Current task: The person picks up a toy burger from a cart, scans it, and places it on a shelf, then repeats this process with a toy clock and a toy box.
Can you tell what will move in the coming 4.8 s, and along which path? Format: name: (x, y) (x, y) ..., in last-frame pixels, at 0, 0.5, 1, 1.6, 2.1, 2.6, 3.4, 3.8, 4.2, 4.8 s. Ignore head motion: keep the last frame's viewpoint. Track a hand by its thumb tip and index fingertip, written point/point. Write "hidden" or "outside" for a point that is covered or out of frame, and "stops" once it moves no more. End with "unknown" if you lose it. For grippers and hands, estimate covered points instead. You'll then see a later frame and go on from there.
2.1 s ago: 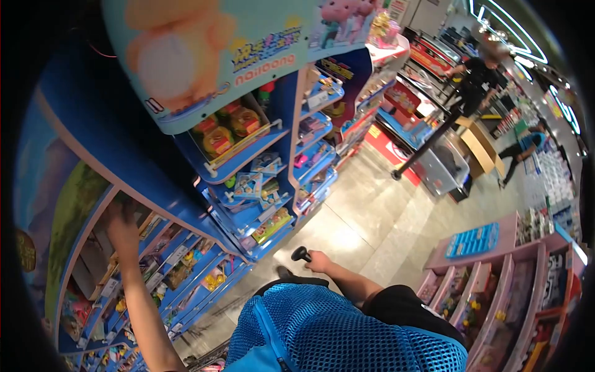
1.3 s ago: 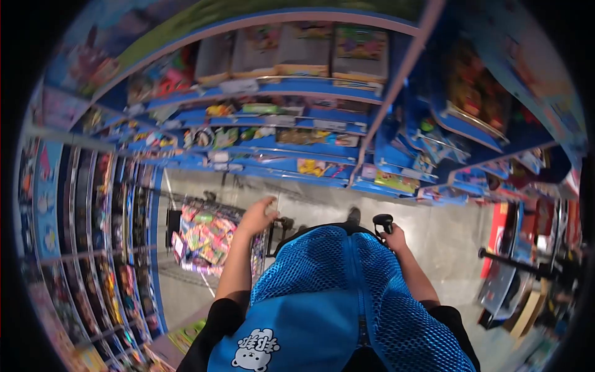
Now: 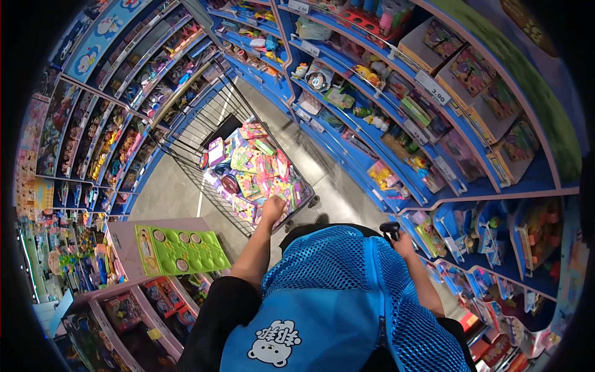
black handheld barcode scanner: (390, 229) (389, 236) (381, 245) (379, 229) (367, 218) (380, 227) (362, 199) (340, 209) stops
green toy clock package: hidden hidden hidden (248, 155) (268, 180) (293, 209) (294, 176) (305, 171) (313, 174) (312, 181)
left hand: (284, 201)/(280, 202) (264, 150)/(257, 143) (269, 149)/(265, 146) (242, 165)/(234, 157) (255, 164)/(255, 168) (281, 172)/(311, 184) (285, 174)/(286, 160) (299, 168)/(297, 158) (305, 172)/(305, 160) (305, 180)/(306, 166)
right hand: (389, 241)/(394, 236) (384, 246)/(390, 246) (378, 257)/(385, 254) (377, 242)/(385, 234) (365, 232)/(374, 225) (374, 240)/(379, 237) (355, 217)/(362, 206) (338, 225)/(346, 212) stops

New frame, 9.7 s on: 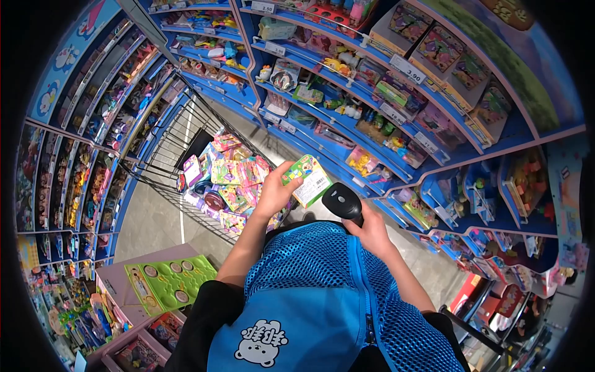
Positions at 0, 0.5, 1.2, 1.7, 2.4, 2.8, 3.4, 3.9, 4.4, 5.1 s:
black handheld barcode scanner: (343, 202) (358, 194) (368, 188) (379, 188) (393, 192) (386, 196) (409, 217) (411, 248) (416, 224) (417, 224)
green toy clock package: (308, 179) (315, 186) (332, 203) (339, 198) (356, 190) (354, 154) (468, 124) (500, 116) (497, 114) (488, 109)
left hand: (302, 180)/(300, 167) (304, 190)/(307, 175) (331, 206)/(330, 198) (326, 185)/(329, 170) (345, 200)/(346, 186) (342, 165)/(340, 148) (451, 121)/(454, 103) (492, 110)/(496, 95) (493, 107)/(494, 95) (484, 100)/(485, 89)
right hand: (346, 221)/(350, 206) (353, 212)/(360, 198) (359, 204)/(363, 196) (365, 204)/(370, 194) (379, 204)/(384, 196) (377, 210)/(381, 203) (403, 228)/(408, 225) (405, 255)/(407, 255) (411, 232)/(414, 232) (414, 232)/(415, 232)

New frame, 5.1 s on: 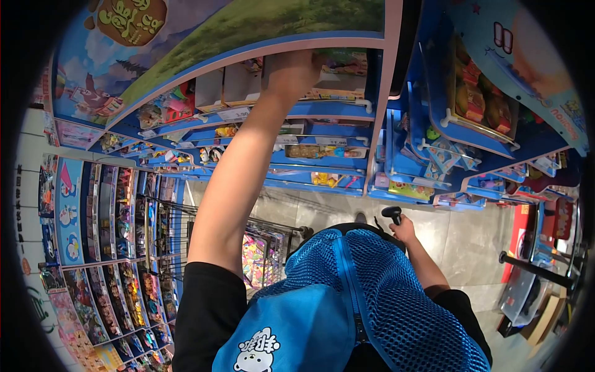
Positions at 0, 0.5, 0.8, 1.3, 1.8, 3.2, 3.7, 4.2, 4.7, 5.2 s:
left hand: (324, 58)/(317, 44) (327, 53)/(320, 40) (331, 54)/(324, 39) (350, 107)/(349, 91) (360, 113)/(366, 98) (353, 82)/(346, 69) (350, 81)/(351, 70) (309, 89)/(303, 91) (308, 99)/(300, 97) (279, 94)/(267, 92)

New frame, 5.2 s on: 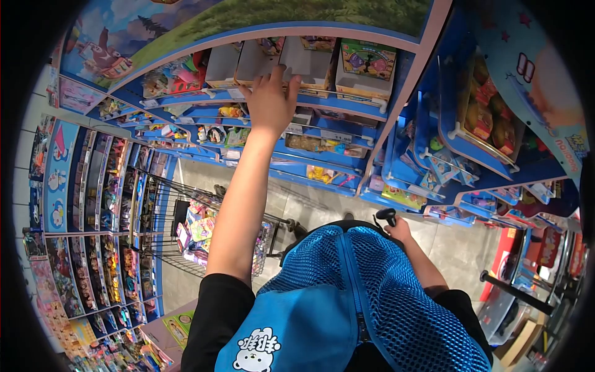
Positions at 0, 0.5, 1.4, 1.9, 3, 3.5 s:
black handheld barcode scanner: (387, 216) (385, 216) (357, 204) (332, 205) (323, 216) (309, 221)
left hand: (297, 79)/(285, 75) (297, 90)/(286, 73) (232, 243)/(230, 240) (255, 259)/(252, 260) (213, 260)/(212, 257) (221, 263)/(209, 259)
right hand: (386, 227)/(392, 222) (385, 227)/(391, 222) (360, 214)/(363, 208) (337, 209)/(338, 203) (328, 223)/(330, 215) (312, 231)/(318, 220)

